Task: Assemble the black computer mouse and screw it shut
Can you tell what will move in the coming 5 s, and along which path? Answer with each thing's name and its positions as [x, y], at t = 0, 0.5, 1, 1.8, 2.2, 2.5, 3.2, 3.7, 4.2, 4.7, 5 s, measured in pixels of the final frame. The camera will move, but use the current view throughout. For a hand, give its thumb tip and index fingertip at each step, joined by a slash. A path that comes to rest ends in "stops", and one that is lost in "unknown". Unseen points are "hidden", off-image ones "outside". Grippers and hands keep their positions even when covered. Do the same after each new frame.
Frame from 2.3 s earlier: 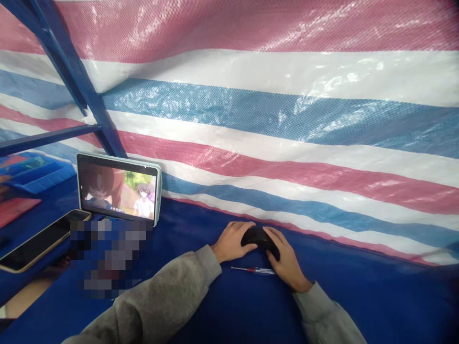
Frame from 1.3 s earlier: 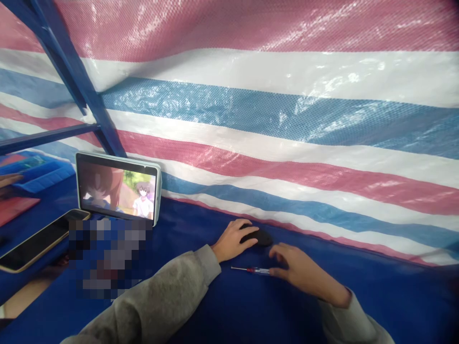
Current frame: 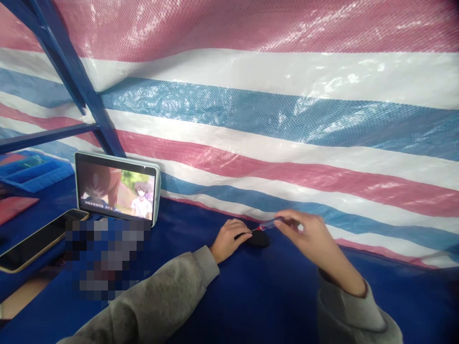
left hand: [253, 236]/[253, 235] [252, 235]/[254, 233] [251, 234]/[254, 233] [248, 231]/[252, 230] [249, 231]/[251, 229] [249, 231]/[252, 230] [246, 227]/[248, 227] stops
right hand: [276, 221]/[274, 221] [277, 220]/[276, 221] [278, 220]/[276, 221] [281, 218]/[279, 218] [279, 217]/[278, 218] [279, 218]/[277, 219] [280, 216]/[278, 216] [279, 218]/[280, 225] [277, 213]/[274, 216] [270, 211]/[271, 218] [267, 213]/[270, 220]

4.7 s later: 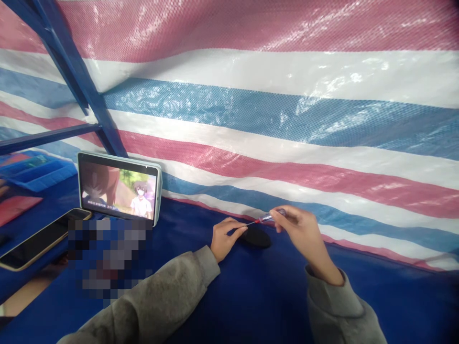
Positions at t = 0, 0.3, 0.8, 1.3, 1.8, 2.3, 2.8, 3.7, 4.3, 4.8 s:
small screwdriver with clear and red handle: [265, 219] [265, 219] [276, 216] [288, 220] [281, 221] [278, 223] [278, 225] [280, 223] [269, 224] [266, 223]
left hand: [246, 227]/[248, 228] [246, 227]/[247, 227] [253, 234]/[254, 225] [257, 249]/[262, 235] [257, 248]/[262, 234] [257, 248]/[262, 234] [257, 249]/[263, 235] [259, 251]/[264, 234] [253, 235]/[253, 235] [247, 230]/[248, 228]
right hand: [272, 211]/[272, 218] [268, 213]/[271, 220] [282, 207]/[285, 215] [287, 210]/[294, 217] [277, 213]/[287, 223] [274, 214]/[284, 224] [276, 217]/[280, 223] [282, 216]/[284, 220] [274, 218]/[274, 221] [275, 215]/[275, 218]

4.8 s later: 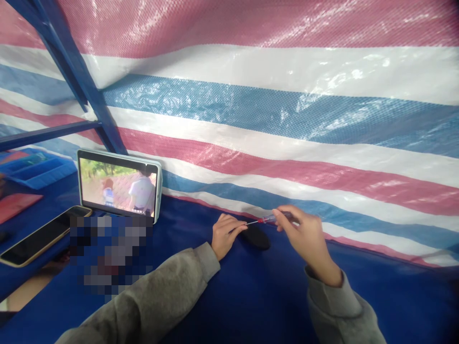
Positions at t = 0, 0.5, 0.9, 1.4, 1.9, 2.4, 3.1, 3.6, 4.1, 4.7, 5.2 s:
black computer mouse: [255, 236] [255, 236] [254, 236] [259, 235] [259, 235] [260, 235] [261, 236] [262, 236] [265, 238] stops
small screwdriver with clear and red handle: [266, 220] [265, 219] [275, 216] [286, 217] [283, 222] [280, 224] [283, 225] [286, 224] [292, 230] stops
left hand: [247, 227]/[248, 225] [245, 225]/[246, 226] [251, 231]/[257, 225] [257, 246]/[263, 231] [258, 246]/[263, 231] [257, 247]/[263, 232] [256, 244]/[265, 233] [256, 244]/[266, 233] [260, 248]/[269, 236] stops
right hand: [274, 212]/[274, 215] [275, 210]/[274, 214] [284, 206]/[288, 210] [284, 210]/[290, 215] [280, 212]/[287, 223] [279, 215]/[282, 221] [285, 216]/[282, 219] [289, 219]/[282, 217] [291, 222]/[292, 227] [290, 222]/[289, 225] [291, 223]/[287, 223]

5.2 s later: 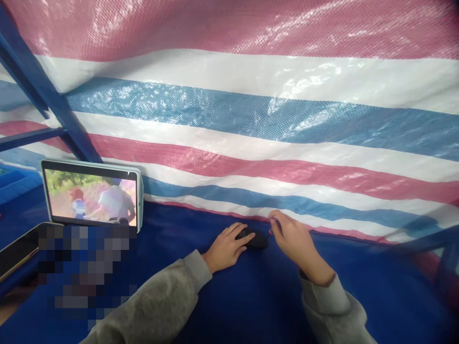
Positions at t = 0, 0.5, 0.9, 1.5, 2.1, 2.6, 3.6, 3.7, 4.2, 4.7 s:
black computer mouse: [252, 238] [252, 238] [252, 238] [252, 239] [252, 238] [252, 238] [252, 239] [252, 238] [242, 230] [244, 239]
small screwdriver with clear and red handle: [273, 227] [273, 229] [273, 230] [273, 230] [273, 230] [272, 230] [272, 228] [273, 229] [259, 261] [241, 271]
left hand: [244, 248]/[256, 236] [245, 248]/[256, 236] [244, 247]/[256, 236] [244, 248]/[256, 236] [245, 248]/[256, 237] [245, 248]/[256, 237] [245, 249]/[256, 237] [245, 249]/[255, 236] [240, 237]/[243, 225] [237, 231]/[241, 226]
right hand: [272, 220]/[269, 220] [269, 221]/[270, 224] [274, 220]/[268, 218] [276, 226]/[268, 219] [272, 222]/[271, 224] [265, 222]/[269, 225] [268, 225]/[268, 221] [271, 225]/[269, 221] [267, 263]/[258, 260] [251, 249]/[250, 234]

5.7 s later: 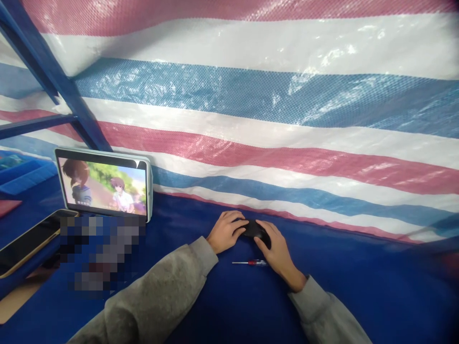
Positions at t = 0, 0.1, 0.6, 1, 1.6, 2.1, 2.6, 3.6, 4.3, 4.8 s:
left hand: [246, 228]/[251, 224] [246, 228]/[250, 227] [246, 227]/[248, 230] [246, 226]/[247, 229] [245, 226]/[245, 228] [245, 226]/[246, 224] [242, 225]/[247, 225] [245, 226]/[249, 226] [250, 236]/[254, 226] [250, 229]/[251, 220]

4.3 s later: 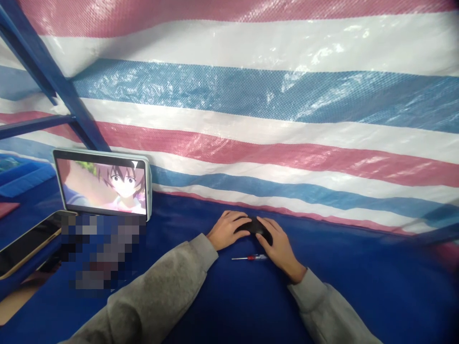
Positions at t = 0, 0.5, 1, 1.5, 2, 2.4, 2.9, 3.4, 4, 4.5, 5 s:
small screwdriver with clear and red handle: [252, 258] [252, 258] [252, 258] [259, 252] [279, 208] [273, 210] [273, 213] [275, 214] stops
right hand: [259, 234]/[257, 219] [264, 232]/[262, 215] [272, 224]/[269, 225] [275, 247]/[271, 250] [280, 202]/[279, 205] [275, 203]/[274, 207] [274, 205]/[263, 202] [277, 207]/[272, 212] [278, 207]/[270, 206] [277, 207]/[269, 203] [279, 206]/[270, 202]

